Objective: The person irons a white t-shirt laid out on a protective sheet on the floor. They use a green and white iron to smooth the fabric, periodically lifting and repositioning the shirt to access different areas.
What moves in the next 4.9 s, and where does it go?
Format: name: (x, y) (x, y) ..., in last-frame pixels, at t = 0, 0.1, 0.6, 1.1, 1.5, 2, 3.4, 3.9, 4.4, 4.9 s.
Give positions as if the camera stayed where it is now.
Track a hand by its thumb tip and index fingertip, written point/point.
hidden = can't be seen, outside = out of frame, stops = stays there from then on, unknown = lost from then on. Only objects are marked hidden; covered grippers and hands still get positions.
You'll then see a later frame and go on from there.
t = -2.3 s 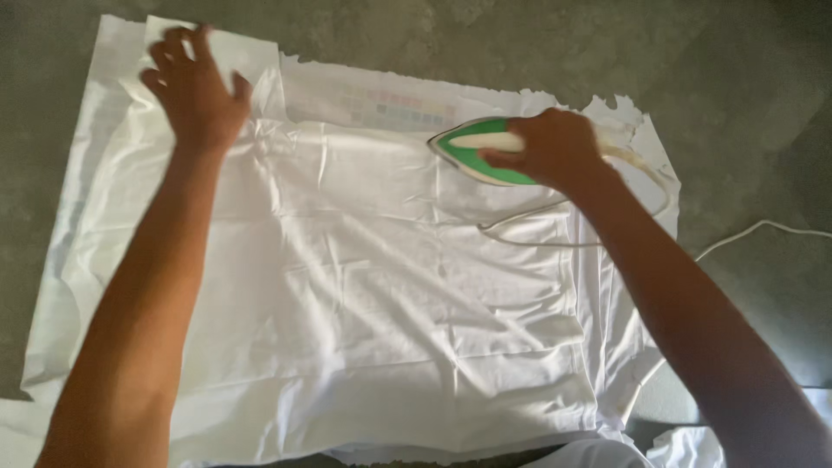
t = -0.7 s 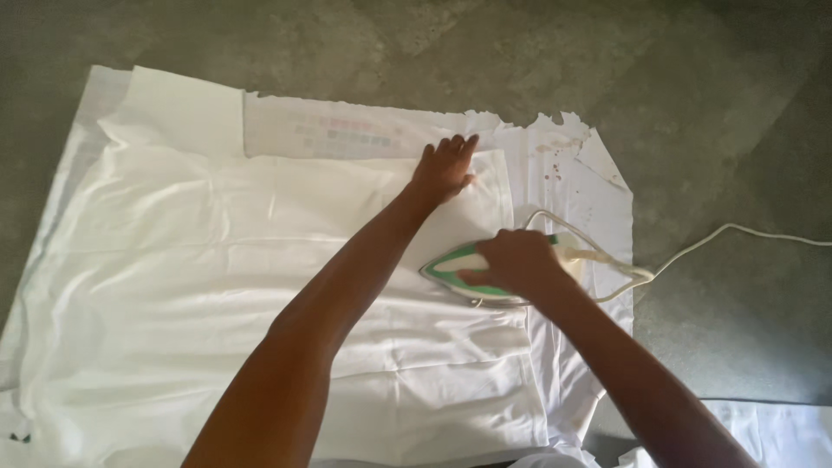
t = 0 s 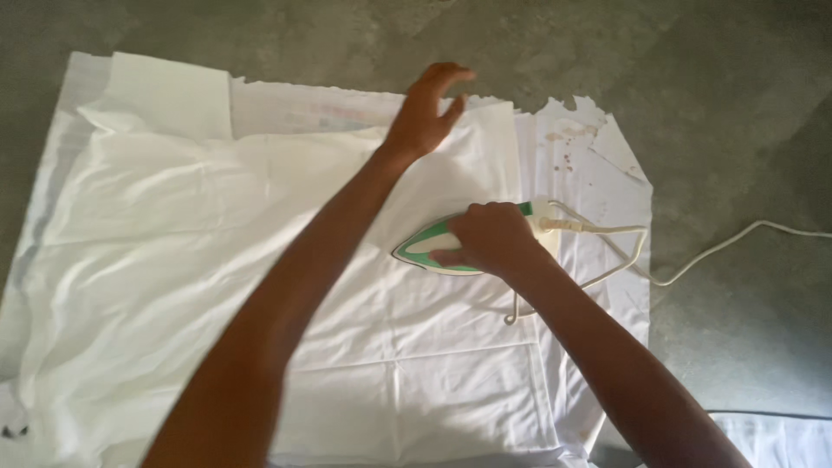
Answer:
green and white iron: (465, 243) (448, 243) (340, 258) (345, 272) (348, 246) (424, 293) (224, 294) (364, 276) (422, 336) (488, 339)
left hand: (465, 95)/(474, 74) (401, 113)/(408, 92) (108, 289)/(91, 250) (102, 290)/(90, 249) (90, 292)/(82, 252) (90, 289)/(78, 251) (111, 390)/(77, 349) (116, 388)/(78, 349) (109, 387)/(72, 346) (94, 392)/(57, 355)
right hand: (433, 257)/(471, 245) (413, 262)/(451, 246) (293, 275)/(342, 248) (301, 286)/(349, 263) (311, 255)/(355, 239) (392, 319)/(430, 296) (163, 306)/(221, 276) (314, 274)/(368, 249) (380, 356)/(417, 320) (453, 351)/(485, 325)

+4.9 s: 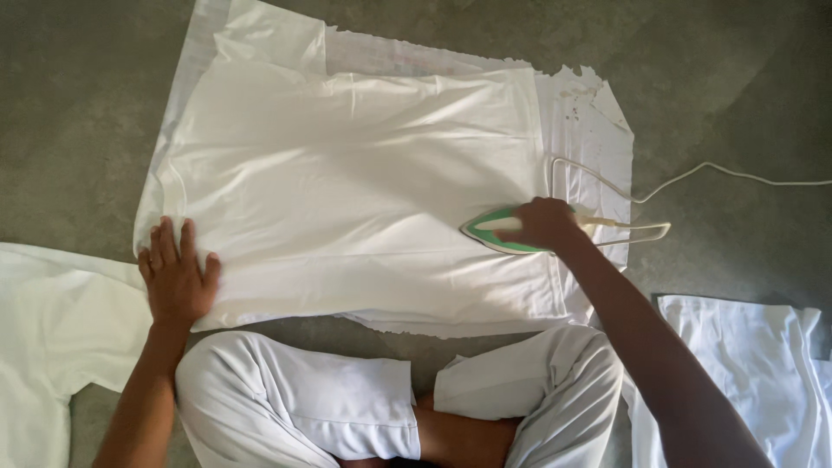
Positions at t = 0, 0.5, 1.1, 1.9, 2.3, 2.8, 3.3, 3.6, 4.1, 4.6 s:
green and white iron: (520, 230) (373, 245) (470, 244) (453, 222) (451, 223) (429, 222) (377, 218) (368, 208) (512, 207) (552, 196)
white t-shirt: (351, 195) (351, 195) (351, 195) (361, 190) (367, 191) (365, 178) (361, 183) (353, 183) (357, 196) (396, 172)
left hand: (212, 256)/(186, 222) (216, 261)/(189, 222) (214, 259)/(193, 219) (440, 333)/(447, 320) (455, 305)/(454, 303) (260, 225)/(259, 223) (161, 225)/(150, 231) (167, 244)/(151, 254) (166, 243)/(127, 239) (340, 205)/(328, 176)
right hand: (495, 236)/(515, 225) (338, 258)/(369, 245) (433, 250)/(467, 237) (420, 224)/(451, 214) (415, 222)/(446, 214) (390, 226)/(425, 213) (333, 228)/(372, 214) (329, 208)/(367, 197) (486, 208)/(478, 193) (535, 181)/(564, 185)

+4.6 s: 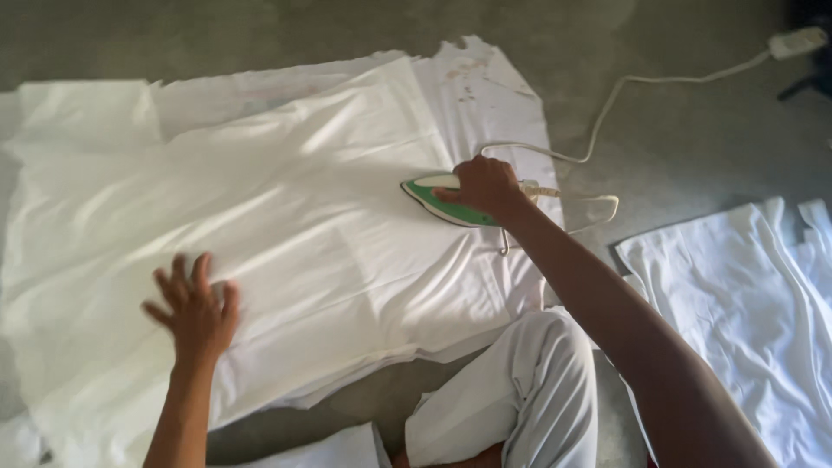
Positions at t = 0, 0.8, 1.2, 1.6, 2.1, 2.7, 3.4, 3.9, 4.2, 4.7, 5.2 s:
green and white iron: (460, 199) (679, 150) (677, 175) (676, 174) (661, 199) stops
white t-shirt: (260, 241) (260, 241) (260, 241) (260, 241) (260, 241) (260, 241) (289, 244) (289, 247) (274, 197) (278, 159) (278, 159)
left hand: (228, 288)/(205, 261) (223, 280)/(198, 260) (226, 277)/(199, 257) (214, 281)/(198, 256) (213, 283)/(182, 261) (76, 272)/outside (53, 231)/(30, 264) (60, 179)/(45, 202) outside (127, 239)/(79, 206) (159, 355)/(143, 357)
right hand: (432, 194)/(467, 185) (721, 137)/(696, 161) (704, 172)/(686, 192) (696, 173)/(684, 194) (708, 206)/(723, 221) (433, 155)/(449, 131) (440, 103)/(450, 113) (424, 72)/(443, 60) (439, 1)/(443, 10) (421, 113)/(425, 97) (245, 342)/(259, 329)

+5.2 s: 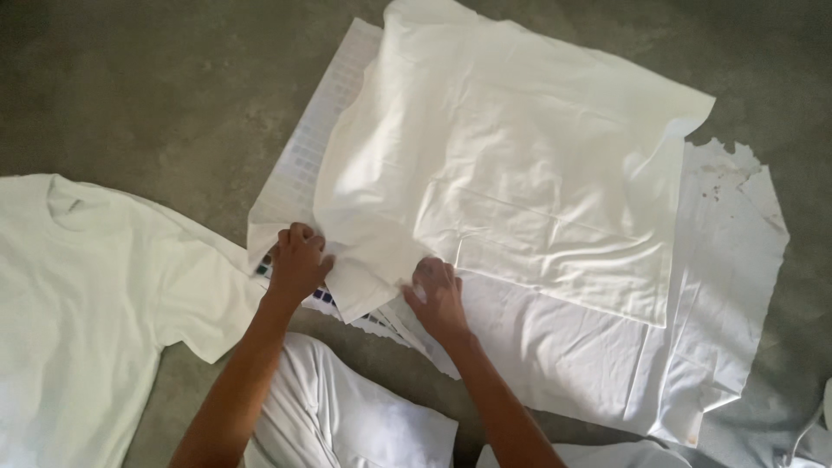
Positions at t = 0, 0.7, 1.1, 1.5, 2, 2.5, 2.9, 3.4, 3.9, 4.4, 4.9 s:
white t-shirt: (514, 169) (506, 168) (501, 170) (490, 165) (504, 156) (506, 154) (522, 146) (510, 162) stops
left hand: (334, 258)/(321, 252) (317, 255)/(330, 272) (314, 262)/(301, 256) (322, 184)/(306, 166) (338, 118)/(322, 129) (372, 186)/(337, 154) (400, 281)/(401, 275) (394, 287)/(385, 289) (379, 131)/(379, 107) (408, 207)/(405, 198) (478, 338)/(498, 307)
right hand: (403, 289)/(416, 287) (410, 275)/(390, 262) (405, 295)/(397, 301) (629, 237)/(637, 233) (684, 219)/(685, 229) (669, 243)/(681, 256) (687, 262)/(686, 285) (656, 273)/(675, 286) (642, 192)/(664, 171) (697, 306)/(726, 282) outside

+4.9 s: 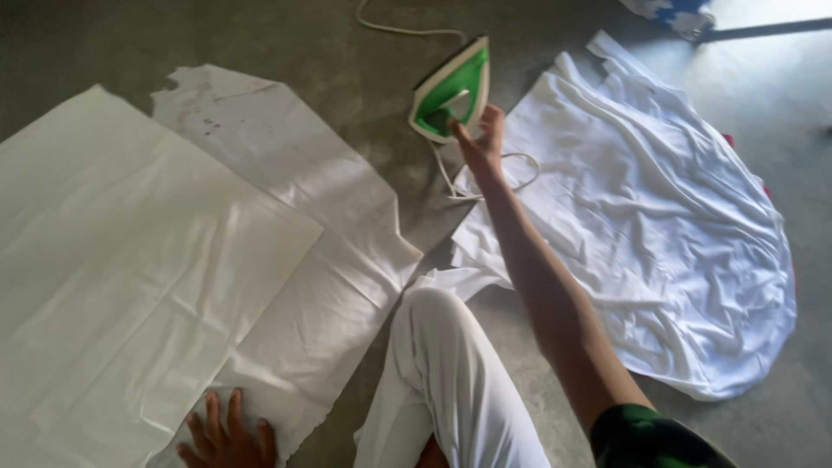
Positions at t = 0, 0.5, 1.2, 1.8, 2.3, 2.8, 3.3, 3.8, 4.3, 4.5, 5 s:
green and white iron: (451, 95) (385, 111) (157, 364) (171, 303) (249, 267) (300, 237) (265, 267) (216, 271) (157, 322) (146, 361) (106, 434)
left hand: (262, 420)/(233, 395) (231, 434)/(213, 409) outside outside outside outside outside outside outside outside outside
right hand: (451, 122)/(479, 107) (398, 140)/(408, 129) (122, 413)/(152, 350) (116, 340)/(161, 285) (221, 299)/(239, 253) (281, 267)/(297, 228) (248, 300)/(254, 255) (181, 312)/(212, 260) (100, 367)/(150, 304) (102, 418)/(133, 349) outside/(97, 415)

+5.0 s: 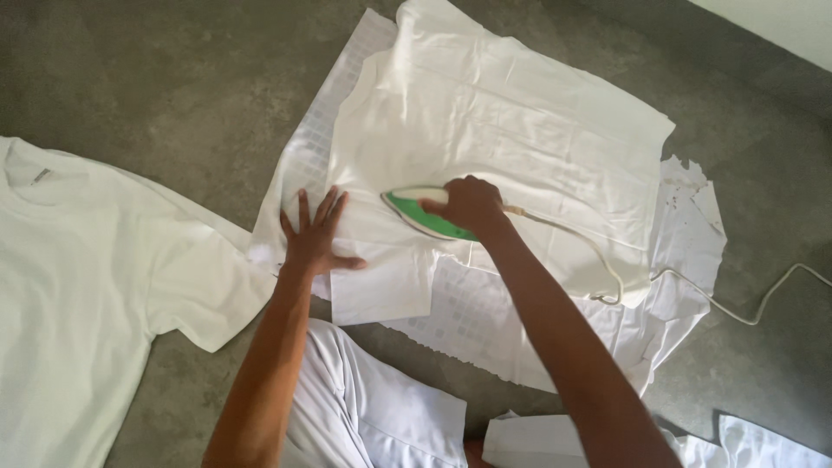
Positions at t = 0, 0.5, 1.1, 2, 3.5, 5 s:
green and white iron: (439, 212) (513, 255) (388, 179) (435, 219) (371, 231) (382, 265)
white t-shirt: (498, 159) (498, 159) (498, 159) (490, 158) (498, 163) (487, 179)
left hand: (365, 270)/(346, 195) (363, 271)/(342, 194) (364, 272)/(328, 193) (346, 158)/(331, 144) (352, 124)/(340, 127) (335, 308)/(306, 228)
right hand: (412, 204)/(451, 201) (489, 250)/(521, 244) (361, 155)/(405, 167) (407, 212)/(447, 213) (340, 220)/(380, 232) (353, 266)/(394, 255)

